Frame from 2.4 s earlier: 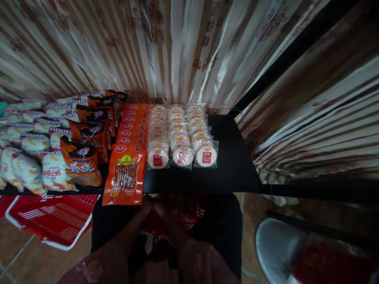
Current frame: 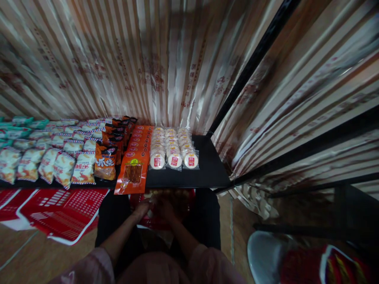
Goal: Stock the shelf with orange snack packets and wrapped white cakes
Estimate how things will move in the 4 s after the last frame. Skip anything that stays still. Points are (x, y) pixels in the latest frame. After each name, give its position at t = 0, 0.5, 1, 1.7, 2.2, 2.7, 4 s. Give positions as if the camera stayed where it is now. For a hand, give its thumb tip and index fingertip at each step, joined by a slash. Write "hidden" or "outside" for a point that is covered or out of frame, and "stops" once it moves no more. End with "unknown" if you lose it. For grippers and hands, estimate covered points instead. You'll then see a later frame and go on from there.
wrapped round white cake with red label: hidden hidden (161, 201) (163, 197) (164, 189) (163, 181) (158, 167)
right hand: (157, 202)/(153, 201) (161, 204)/(159, 201) (165, 203)/(164, 203) (169, 201)/(168, 199) (168, 191)/(168, 189) (168, 182)/(168, 180) (163, 170)/(163, 167)

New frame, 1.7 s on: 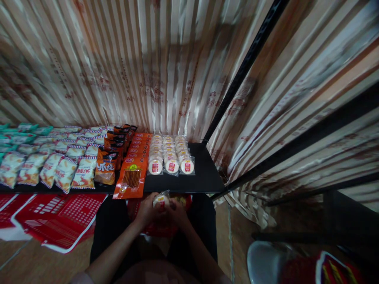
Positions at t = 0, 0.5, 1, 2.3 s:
wrapped round white cake with red label: (160, 201) (161, 193) (161, 185) (155, 172)
left hand: (157, 204)/(160, 196) (156, 193)/(153, 184) (155, 189)/(153, 178) (154, 191)/(156, 180)
right hand: (166, 205)/(165, 204) (165, 195)/(165, 193) (165, 186)/(165, 185) (161, 175)/(161, 172)

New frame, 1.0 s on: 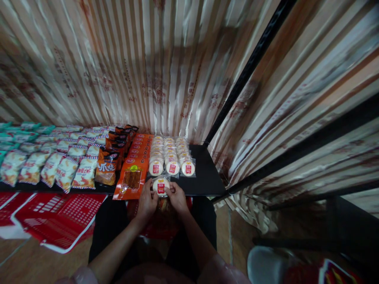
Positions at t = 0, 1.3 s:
wrapped round white cake with red label: (161, 187) (156, 173)
right hand: (165, 188)/(166, 187) (161, 177)/(161, 174)

